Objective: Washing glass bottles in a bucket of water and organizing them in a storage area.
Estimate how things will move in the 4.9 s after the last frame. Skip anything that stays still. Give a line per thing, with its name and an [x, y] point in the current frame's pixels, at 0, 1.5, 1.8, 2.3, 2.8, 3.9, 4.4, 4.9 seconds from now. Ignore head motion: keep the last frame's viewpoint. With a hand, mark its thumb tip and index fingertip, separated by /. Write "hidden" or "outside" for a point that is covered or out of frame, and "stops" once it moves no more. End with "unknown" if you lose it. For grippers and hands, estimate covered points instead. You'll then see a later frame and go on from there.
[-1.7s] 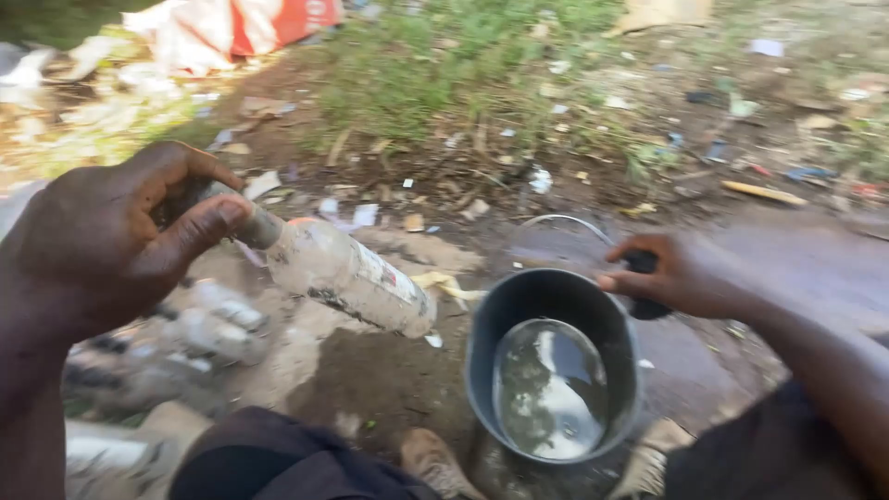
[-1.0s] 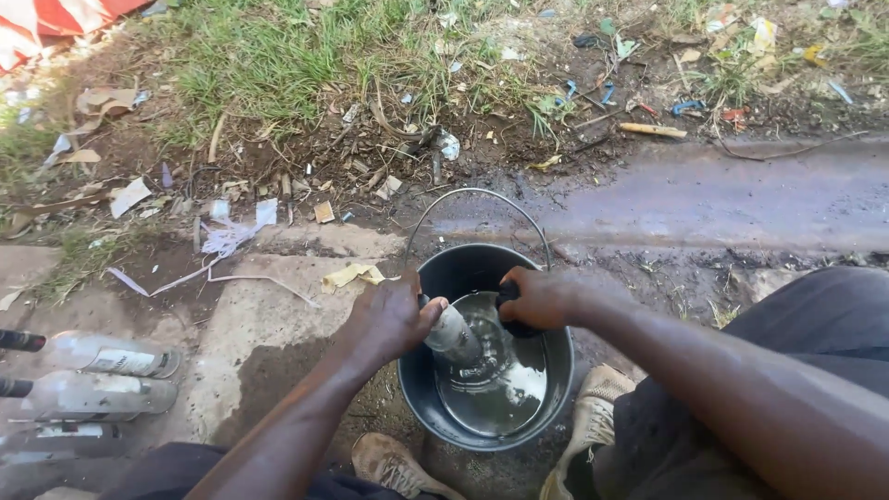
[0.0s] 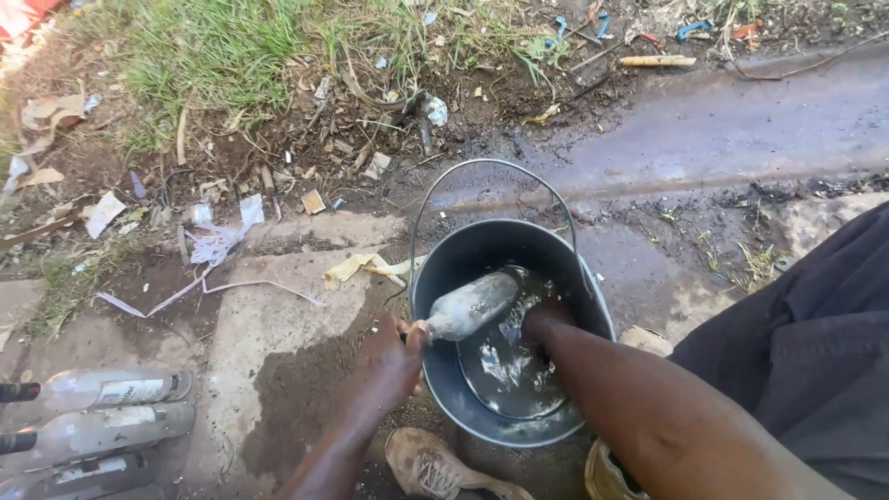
clear glass bottle with white label and dark cap: [467, 308] [473, 310] [464, 317] [443, 315] [438, 329] [457, 308] [462, 301] [463, 311]
black scrubbing cloth: hidden hidden hidden hidden [433, 321] [498, 312] [472, 339] [510, 282]
left hand: [421, 324]/[412, 336] [432, 318]/[426, 330] [426, 309]/[414, 327] [421, 317]/[405, 323] [440, 343]/[422, 343] [440, 329]/[422, 331] stops
right hand: [519, 331]/[528, 329] [503, 273]/[514, 288] [516, 317]/[519, 314] [462, 275]/[459, 293] [452, 300]/[456, 301] [487, 376]/[480, 351] [475, 374]/[483, 348] [501, 279]/[531, 287]

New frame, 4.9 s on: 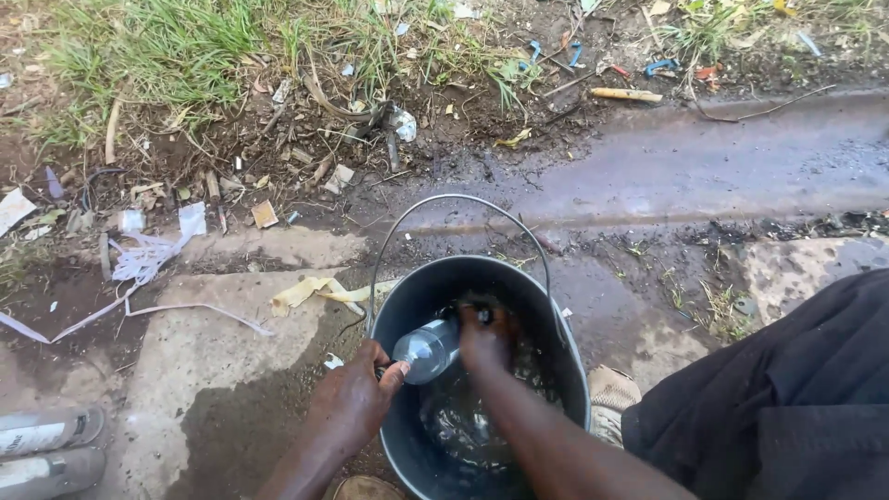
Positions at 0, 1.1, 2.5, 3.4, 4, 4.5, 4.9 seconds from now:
clear glass bottle with white label and dark cap: [428, 350] [448, 365] [430, 350] [431, 417] [419, 393] [429, 361] [431, 357]
black scrubbing cloth: [478, 310] hidden hidden hidden [410, 386] [466, 370] [393, 382]
left hand: [403, 364]/[385, 374] [383, 389]/[393, 377] [412, 405]/[394, 382] [427, 459]/[398, 441] [419, 438]/[392, 415] [411, 413]/[395, 374] [404, 411]/[409, 387]
right hand: [469, 308]/[500, 315] [467, 313]/[475, 314] [473, 309]/[472, 306] [429, 350]/[437, 373] [422, 346]/[432, 344] [481, 313]/[475, 313] [390, 312]/[398, 341]

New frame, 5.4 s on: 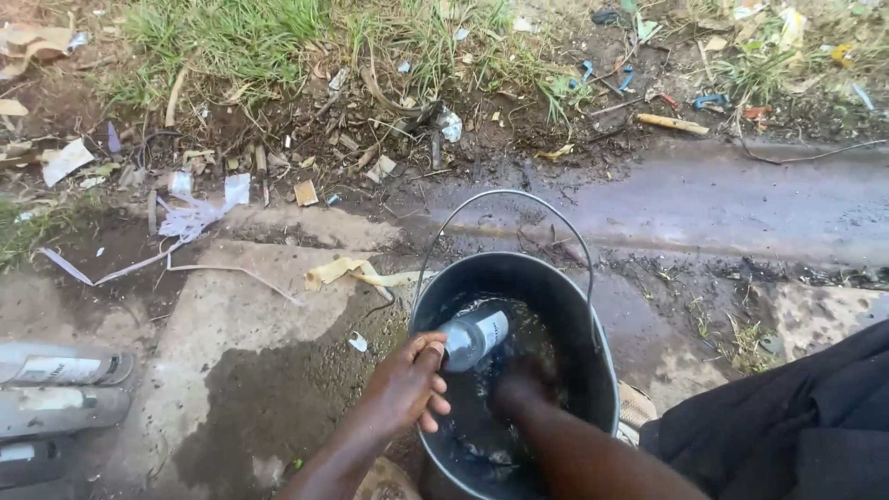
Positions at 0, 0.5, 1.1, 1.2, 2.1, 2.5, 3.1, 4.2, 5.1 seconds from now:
clear glass bottle with white label and dark cap: [469, 339] [455, 359] [461, 356] [463, 351] [465, 340] [469, 364] [454, 388] [469, 359] [471, 334]
black scrubbing cloth: [443, 370] [462, 375] [483, 354] [485, 346] [496, 327] [499, 321] hidden hidden hidden
left hand: [436, 348]/[444, 337] [421, 327]/[451, 340] [469, 378]/[453, 359] [462, 379]/[449, 361] [448, 361]/[423, 352] [462, 401]/[433, 370] [460, 416]/[434, 371] [463, 387]/[436, 376] [463, 345]/[462, 341]
right hand: [489, 399]/[509, 375] [443, 330]/[440, 342] [476, 292]/[486, 297] [487, 288]/[494, 289] [473, 361]/[494, 339] [499, 337]/[494, 334] [426, 354]/[432, 372] [491, 326]/[486, 332] [503, 335]/[528, 336]

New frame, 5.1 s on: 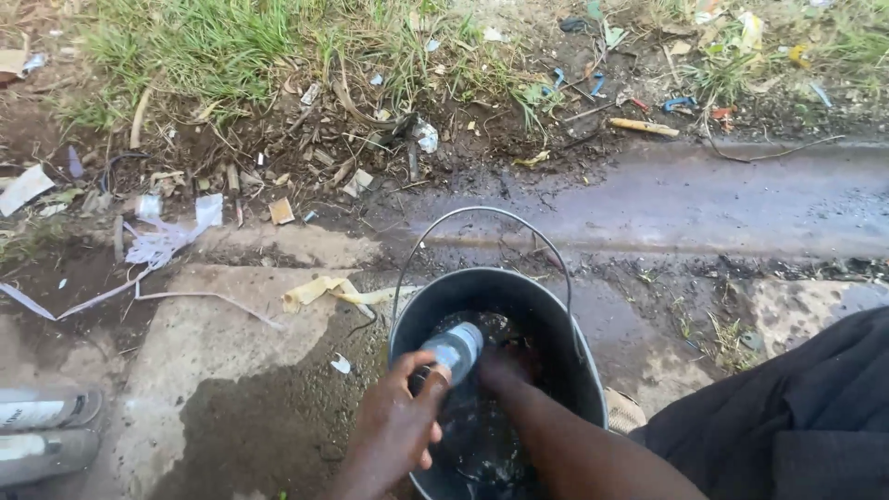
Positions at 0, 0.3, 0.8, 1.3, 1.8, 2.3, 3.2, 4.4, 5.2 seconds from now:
clear glass bottle with white label and dark cap: [449, 356] [430, 356] [433, 359] [430, 362] [437, 351] [437, 358] [434, 363] [394, 410] [382, 398]
black scrubbing cloth: hidden [467, 353] hidden hidden hidden hidden hidden [501, 338] [449, 334]
left hand: [440, 368]/[440, 362] [409, 355]/[405, 366] [413, 372]/[410, 373] [415, 348]/[409, 361] [398, 346]/[413, 371] [417, 387]/[414, 369] [419, 408]/[419, 377] [311, 413]/[322, 410] [331, 381]/[329, 374]
right hand: [487, 347]/[512, 346] [474, 327]/[466, 327] [457, 312]/[462, 335] [457, 327]/[454, 340] [412, 325]/[423, 350] [482, 320]/[478, 331] [442, 317]/[446, 320] [495, 287]/[487, 301] [427, 327]/[427, 321]

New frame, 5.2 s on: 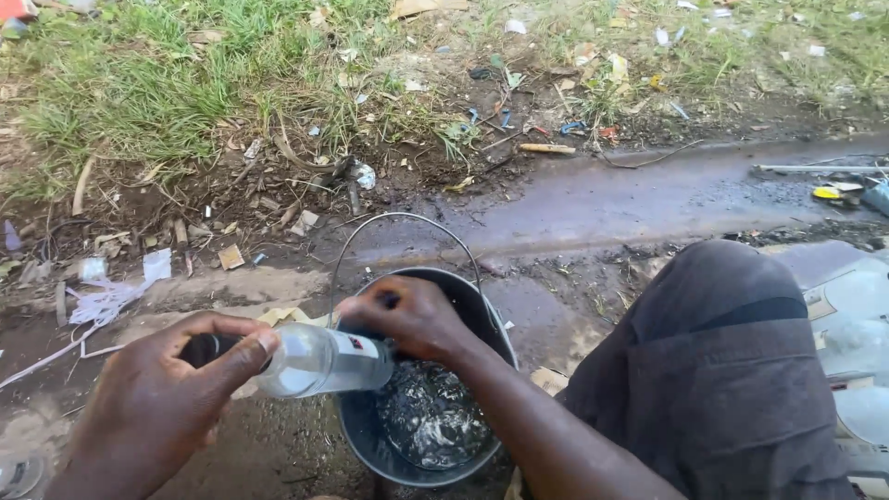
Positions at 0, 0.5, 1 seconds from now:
clear glass bottle with white label and dark cap: [313, 360] [322, 321] hidden
black scrubbing cloth: [372, 314] [263, 241] hidden
right hand: [349, 306]/[356, 309] [245, 279]/[249, 236] unknown

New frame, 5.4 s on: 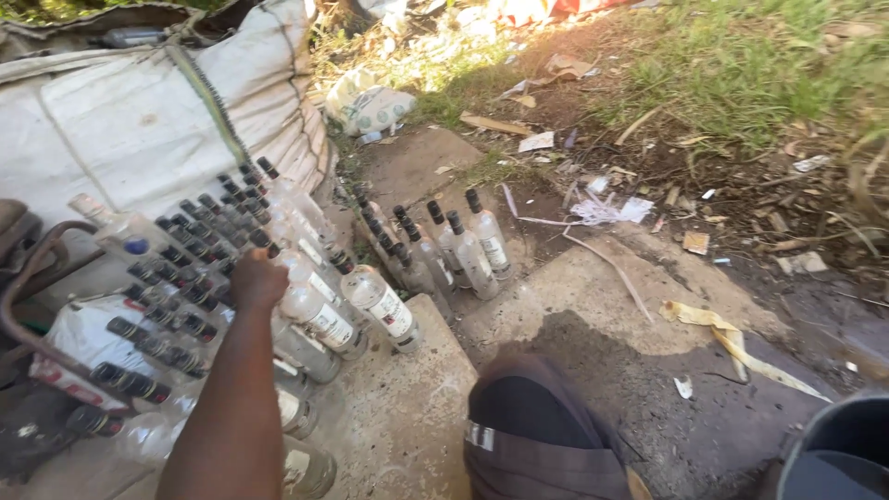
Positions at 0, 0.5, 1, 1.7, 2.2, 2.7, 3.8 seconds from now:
clear glass bottle with white label and dark cap: [306, 282] [425, 292] [806, 322] [872, 489] [857, 482] outside outside
black scrubbing cloth: hidden outside outside outside outside outside [867, 453]

